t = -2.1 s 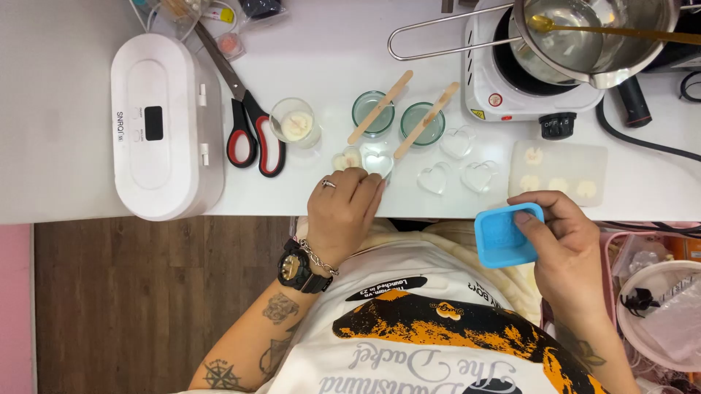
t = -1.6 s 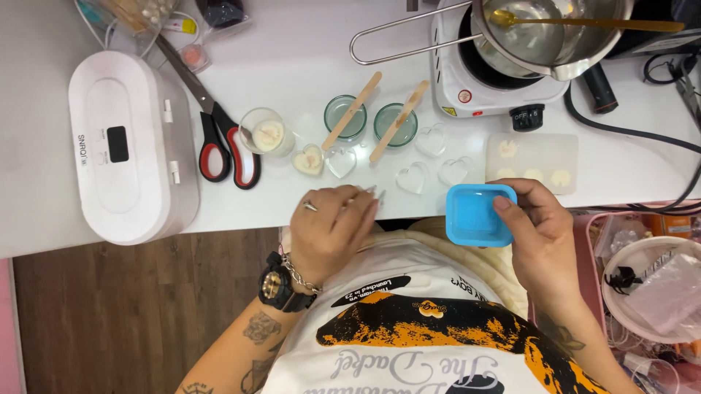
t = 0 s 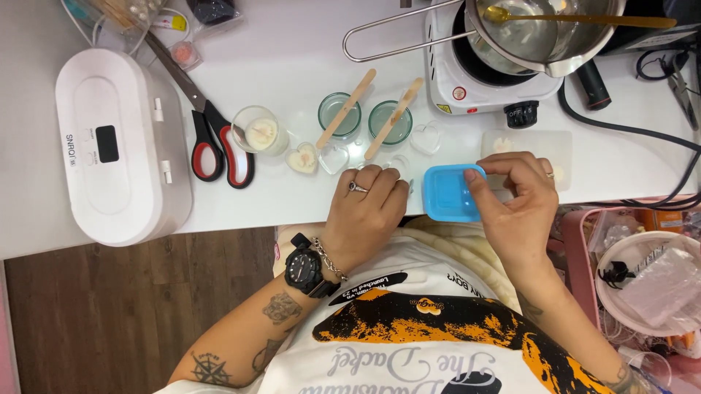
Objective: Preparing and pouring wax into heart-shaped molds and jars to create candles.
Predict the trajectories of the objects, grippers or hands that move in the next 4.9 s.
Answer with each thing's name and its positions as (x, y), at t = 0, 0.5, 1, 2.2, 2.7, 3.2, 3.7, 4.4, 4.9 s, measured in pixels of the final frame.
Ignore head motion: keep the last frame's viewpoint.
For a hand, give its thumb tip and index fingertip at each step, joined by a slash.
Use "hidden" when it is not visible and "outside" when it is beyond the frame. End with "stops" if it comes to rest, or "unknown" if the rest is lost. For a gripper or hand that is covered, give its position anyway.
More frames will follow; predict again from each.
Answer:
blue square silicone mold: (453, 193) (444, 187) (438, 177) (441, 180) (481, 203) (501, 200) (528, 182) (482, 199) (475, 194)
left hand: (399, 196)/(403, 183) (397, 203)/(399, 186) (425, 218)/(425, 199) (419, 215)/(419, 190) (426, 230)/(416, 179) (468, 245)/(476, 207) (459, 228)/(445, 180) (432, 201)/(447, 170) (435, 200)/(442, 166)
right hand: (466, 172)/(478, 171) (473, 179)/(467, 163) (446, 195)/(427, 175) (445, 214)/(439, 191) (503, 234)/(487, 222) (541, 192)/(532, 179) (517, 229)/(503, 192) (486, 228)/(497, 214) (538, 228)/(547, 169)

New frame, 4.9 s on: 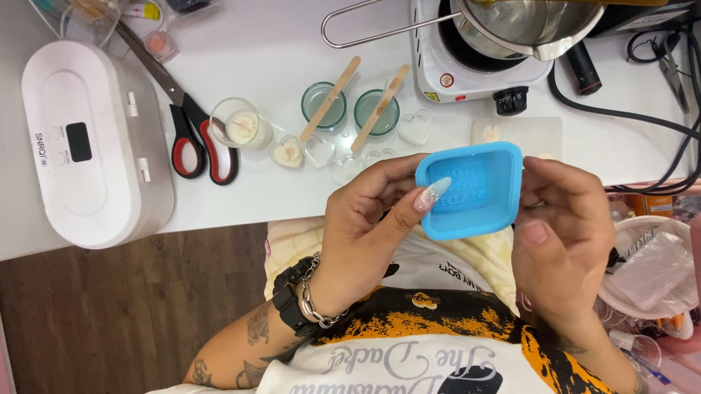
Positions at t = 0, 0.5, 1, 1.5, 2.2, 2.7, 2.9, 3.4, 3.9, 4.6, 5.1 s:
blue square silicone mold: (469, 190) (474, 195) (482, 208) (515, 193) (431, 169) stops
left hand: (428, 197)/(435, 162) (436, 196)/(443, 168) (418, 192)/(441, 199) (441, 207)/(484, 191) (347, 220)/(354, 190) (262, 204)/(256, 186) (243, 192)/(233, 173) (241, 189)/(226, 169) (243, 188)/(229, 169) (237, 191)/(215, 177) (232, 189)/(210, 175)
right hand: (532, 224)/(540, 162) (515, 216)/(518, 173) (519, 198)/(518, 191) (540, 178)/(553, 182) (453, 180)/(462, 158) (432, 197)/(441, 181) (432, 195)/(438, 184) (668, 177)/(606, 185) (662, 149)/(609, 173) (669, 154)/(604, 172) (667, 156)/(608, 171)

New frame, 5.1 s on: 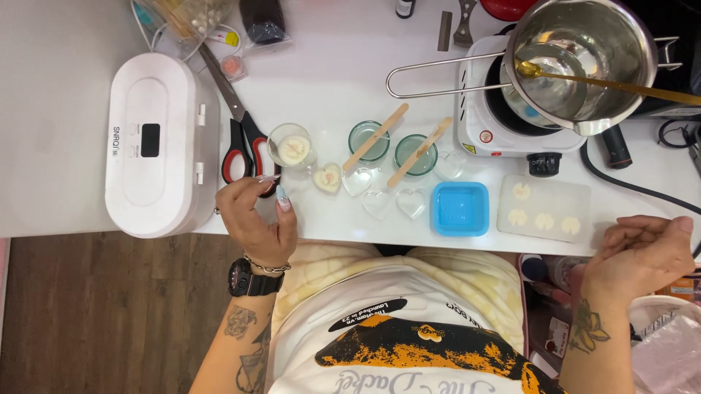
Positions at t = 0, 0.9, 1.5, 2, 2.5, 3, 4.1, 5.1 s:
left hand: (281, 197)/(265, 180) (279, 193)/(257, 172) (277, 190)/(255, 169) (278, 189)/(257, 169) (313, 186)/(282, 144) (312, 186)/(284, 142) (312, 184)/(285, 141) (313, 162)/(237, 114)
right hand: (683, 234)/(625, 239) (676, 232)/(620, 237) stops

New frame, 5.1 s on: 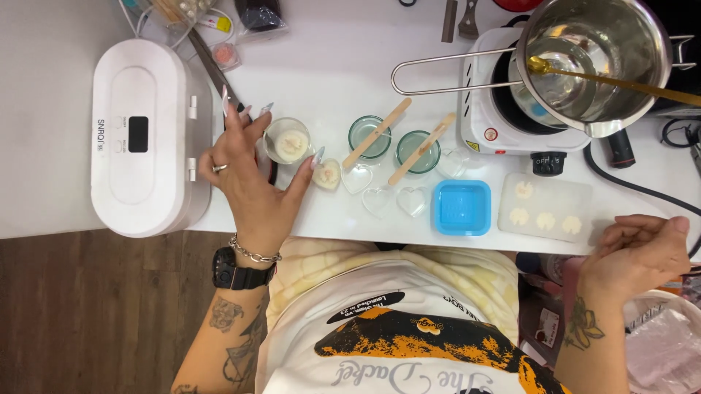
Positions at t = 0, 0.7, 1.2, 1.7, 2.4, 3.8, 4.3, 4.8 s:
clear glass jar with white candle: (288, 142) (312, 185) (313, 186) (294, 147) (303, 100) (308, 104) stops
left hand: (311, 158)/(229, 107) (338, 176)/(290, 166) (351, 193)/(277, 138) (300, 136)/(266, 82) (328, 118)/(291, 67) (278, 180)/(270, 146) (282, 165)/(239, 132) (280, 167)/(239, 137)

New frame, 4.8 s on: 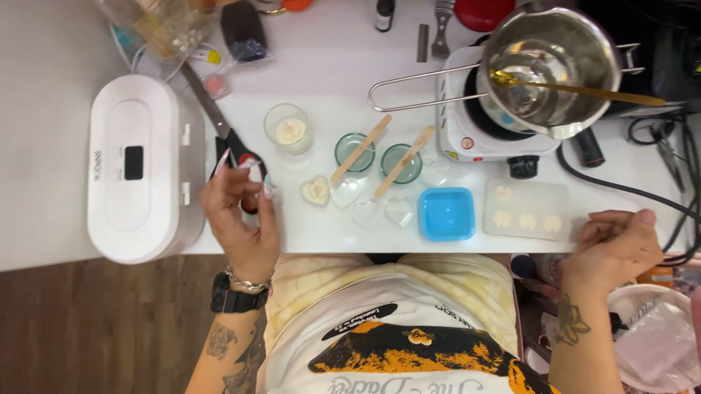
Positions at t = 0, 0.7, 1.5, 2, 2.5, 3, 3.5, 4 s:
long gold stirring spoon: (578, 90) (578, 90) (578, 90) (578, 90) (578, 90) (578, 90) (565, 97) (623, 90)
left hand: (264, 192)/(223, 166) (276, 197)/(238, 169) (277, 197)/(244, 165) (279, 195)/(246, 165) (280, 199)/(246, 165) (280, 198)/(246, 166) (275, 199)/(241, 170) (270, 190)/(259, 178)
right hand: (650, 219)/(592, 225) (614, 205)/(601, 213) (508, 174)/(530, 177) (506, 181)/(528, 180) (501, 179)/(534, 181) (507, 179)/(531, 187) (655, 101)/(628, 133) (689, 103)/(694, 103)

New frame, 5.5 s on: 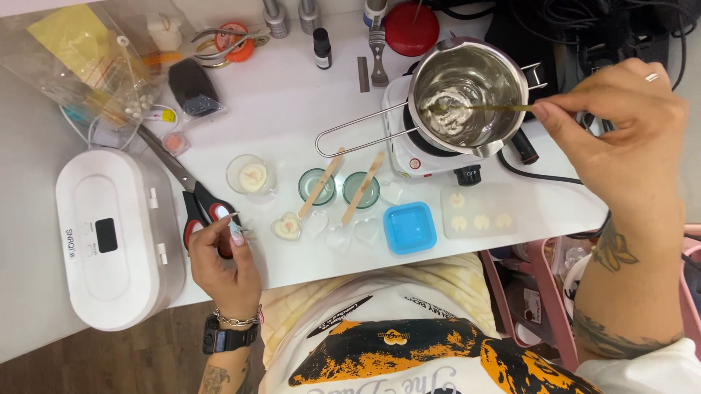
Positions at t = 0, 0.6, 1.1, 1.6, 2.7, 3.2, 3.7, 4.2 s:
long gold stirring spoon: (493, 107) (493, 115) (513, 118) (503, 110) (502, 127) (518, 113) (496, 123) (548, 98)
right hand: (545, 109)/(563, 114) (555, 118)/(567, 119) (566, 124)/(572, 126) (555, 117)/(568, 121) (558, 124)/(570, 129) (561, 119)/(574, 125) (553, 125)/(569, 127) (627, 130)/(629, 131)

